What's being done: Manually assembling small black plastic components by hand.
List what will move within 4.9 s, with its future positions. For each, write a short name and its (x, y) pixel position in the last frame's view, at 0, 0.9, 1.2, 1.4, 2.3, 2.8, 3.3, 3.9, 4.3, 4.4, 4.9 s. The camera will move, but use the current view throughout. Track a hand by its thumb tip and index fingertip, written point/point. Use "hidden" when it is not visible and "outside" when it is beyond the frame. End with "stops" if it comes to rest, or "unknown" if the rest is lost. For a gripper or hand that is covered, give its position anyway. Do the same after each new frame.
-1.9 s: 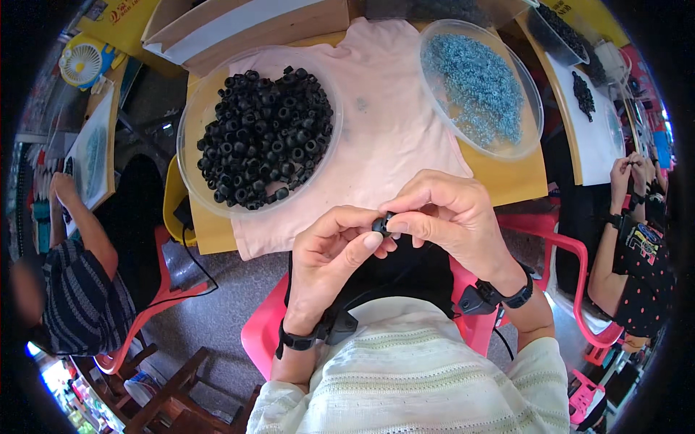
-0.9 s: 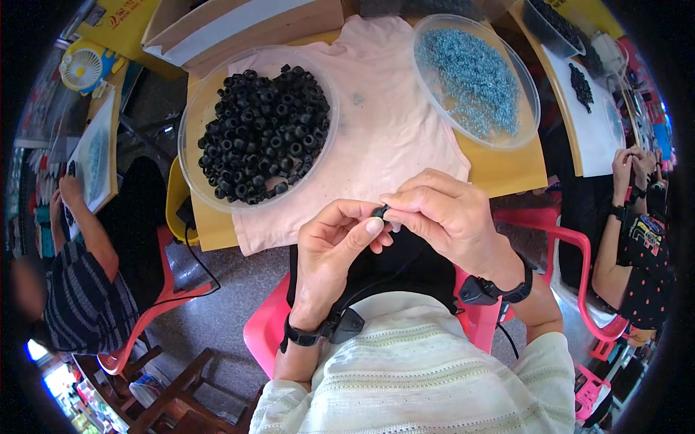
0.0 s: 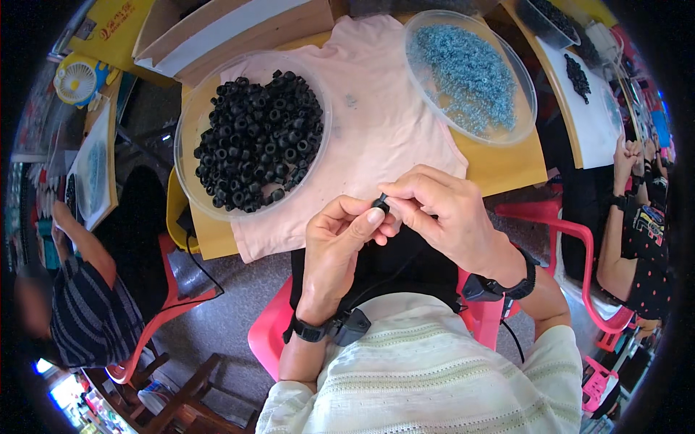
black round plastic housing: (379, 206) (384, 191) (379, 189) (374, 188) hidden hidden hidden hidden hidden hidden (374, 189)
small black plastic plunger: (383, 197) hidden hidden hidden hidden hidden hidden hidden hidden hidden (377, 180)
left hand: (373, 213)/(377, 210) (379, 197)/(385, 188) (375, 193)/(384, 186) (372, 193)/(382, 185) (371, 191)/(379, 189) (383, 202)/(395, 203) (377, 209)/(391, 208) (398, 178)/(407, 170) (384, 162)/(397, 174) (383, 162)/(396, 176) (332, 162)/(361, 144)
right hand: (395, 205)/(392, 191) (394, 204)/(390, 177) (389, 204)/(386, 177) (383, 203)/(383, 177) (379, 208)/(389, 192) (387, 216)/(399, 202) (381, 224)/(400, 208) (374, 223)/(381, 209) (373, 210)/(379, 203) (373, 211)/(378, 204) (364, 201)/(377, 185)

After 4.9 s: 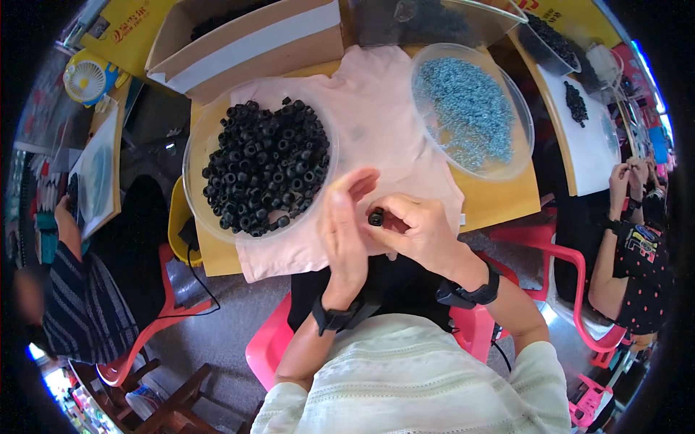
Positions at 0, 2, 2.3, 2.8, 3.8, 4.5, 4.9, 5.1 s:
black round plastic housing: hidden (330, 227) (339, 233) (365, 226) hidden (356, 205) (363, 215) (364, 215)
small metal spring: hidden hidden (342, 161) (393, 171) (386, 194) hidden hidden hidden
small metal spring: hidden hidden hidden (386, 171) (382, 193) stops
left hand: (339, 195)/(366, 176) (328, 233)/(326, 218) (339, 240)/(337, 224) (363, 236)/(363, 220) (375, 204)/(375, 191) (350, 219)/(351, 193) (360, 224)/(360, 214) (361, 227)/(361, 217)
right hand: (366, 230)/(379, 216) (371, 175)/(374, 161) (350, 169)/(351, 154) (396, 180)/(396, 166) (397, 196)/(395, 190) (423, 207)/(417, 193) (415, 192)/(416, 187) (416, 193)/(417, 188)

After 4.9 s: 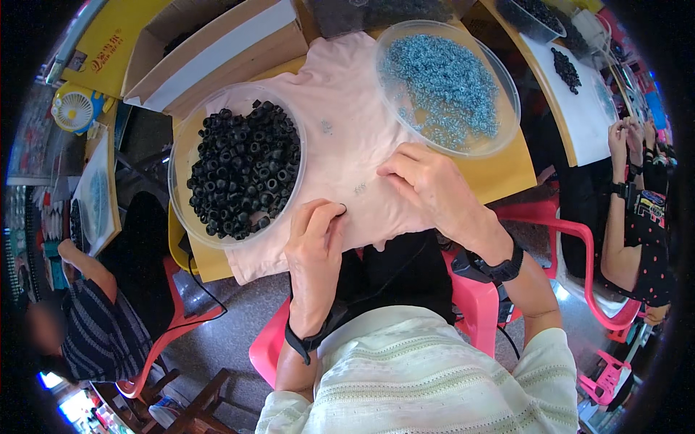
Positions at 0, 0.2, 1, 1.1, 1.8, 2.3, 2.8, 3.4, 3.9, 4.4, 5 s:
black round plastic housing: (342, 208) (343, 208) (355, 224) (356, 226) (340, 247) (346, 250) (309, 253) (304, 298) (314, 274) (345, 240) (348, 232)
small black plastic plunger: hidden hidden hidden hidden hidden hidden hidden hidden (314, 219) (362, 218) (360, 222)
small metal spring: hidden hidden hidden hidden (367, 241) (336, 247) (310, 253) (306, 299) (317, 273) (347, 238) (349, 230)
left hand: (340, 218)/(338, 207) (341, 221)/(340, 211) (349, 234)/(354, 215) (351, 236)/(354, 216) (342, 260)/(325, 240) (346, 262)/(337, 234) (304, 263)/(309, 245) (299, 308)/(305, 287) (309, 283)/(313, 261) (335, 247)/(341, 229) (337, 240)/(346, 224)
right hand: (392, 179)/(392, 173) (394, 180)/(394, 174) (403, 190)/(405, 182) (402, 193)/(405, 186) (380, 246)/(375, 234) (356, 258)/(345, 245) (322, 252)/(297, 232) (279, 204)/(278, 199) (319, 216)/(315, 211) (373, 226)/(359, 205) (369, 224)/(363, 209)

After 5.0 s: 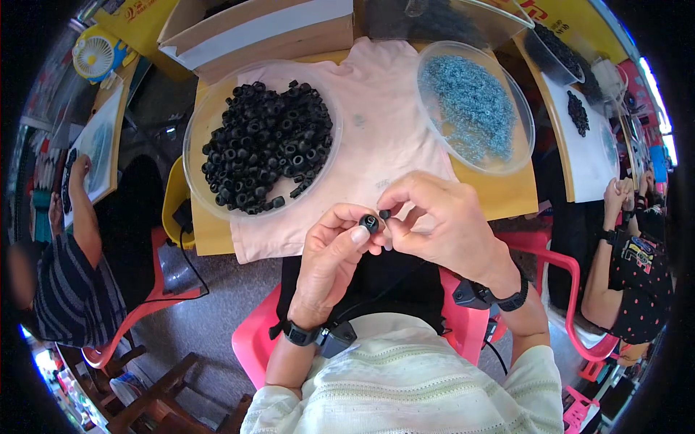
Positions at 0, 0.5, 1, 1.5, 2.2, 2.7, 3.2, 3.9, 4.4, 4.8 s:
black round plastic housing: (369, 224) (371, 225) (372, 224) (373, 221) (389, 224) (417, 164) hidden hidden hidden hidden
small black plastic plunger: (384, 215) (383, 211) (382, 217) (378, 213) (390, 217) (421, 159) hidden hidden hidden hidden
black round plastic housing: hidden hidden hidden hidden hidden hidden hidden hidden (300, 192) (332, 226)
left hand: (358, 229)/(368, 216) (361, 231)/(367, 215) (365, 229)/(367, 217) (365, 230)/(367, 218) (383, 228)/(397, 225) (367, 218)/(372, 197) (265, 192)/(262, 182) (289, 185)/(290, 167) (302, 204)/(290, 175) (329, 236)/(328, 213)
right hand: (392, 218)/(390, 202) (391, 220)/(385, 204) (391, 220)/(381, 207) (389, 224)/(385, 207) (395, 232)/(399, 214) (425, 180)/(427, 151) outside (409, 190)/(407, 176) (391, 203)/(393, 189) (388, 206)/(387, 192)

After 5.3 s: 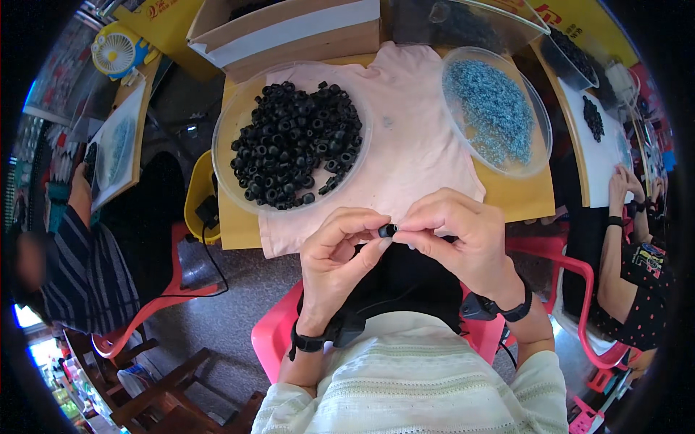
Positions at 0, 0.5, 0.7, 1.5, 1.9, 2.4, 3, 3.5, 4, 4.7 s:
black round plastic housing: (387, 230) (388, 236) (383, 240) (361, 258) (367, 257) (391, 264) (386, 231) stops
small black plastic plunger: hidden hidden hidden hidden (394, 180) (413, 182) (404, 220) (396, 229) (398, 223) (397, 221)
small metal spring: hidden hidden hidden (368, 261) (374, 259) (393, 266) (387, 231) hidden hidden hidden
left hand: (385, 244)/(383, 216) (385, 249)/(389, 222) (375, 249)/(382, 224) (354, 267)/(360, 245) (363, 265)/(366, 247) (385, 272)/(389, 254) (381, 238)/(382, 220) stops
right hand: (402, 240)/(410, 226) (395, 250)/(399, 234) (383, 255)/(378, 233) (324, 183)/(322, 175) (400, 188)/(399, 178) (422, 195)/(420, 178) (413, 227)/(406, 215) (407, 235)/(391, 218) (404, 230)/(400, 216) (406, 225)/(401, 211)

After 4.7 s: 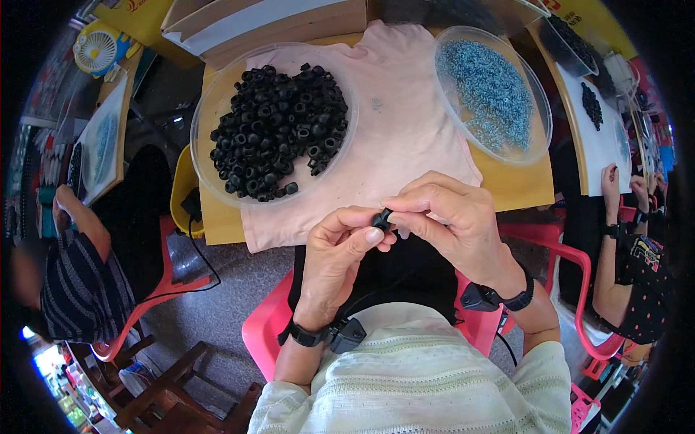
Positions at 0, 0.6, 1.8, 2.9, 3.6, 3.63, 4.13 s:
black round plastic housing: (380, 221) (391, 214) (404, 233) (401, 216) (407, 234) (406, 234) (418, 251)
small black plastic plunger: (387, 213) (395, 205) hidden hidden hidden hidden (412, 188)
left hand: (374, 231)/(374, 215) (380, 223)/(385, 211) (387, 226)/(416, 225) (390, 220)/(407, 218) (410, 238)/(423, 236) (411, 239)/(423, 238) (396, 247)/(424, 239)
right hand: (397, 218)/(391, 202) (403, 227)/(400, 200) (410, 237)/(415, 220) (406, 239)/(398, 202) (412, 250)/(412, 217) (412, 251)/(413, 218) (416, 257)/(413, 225)

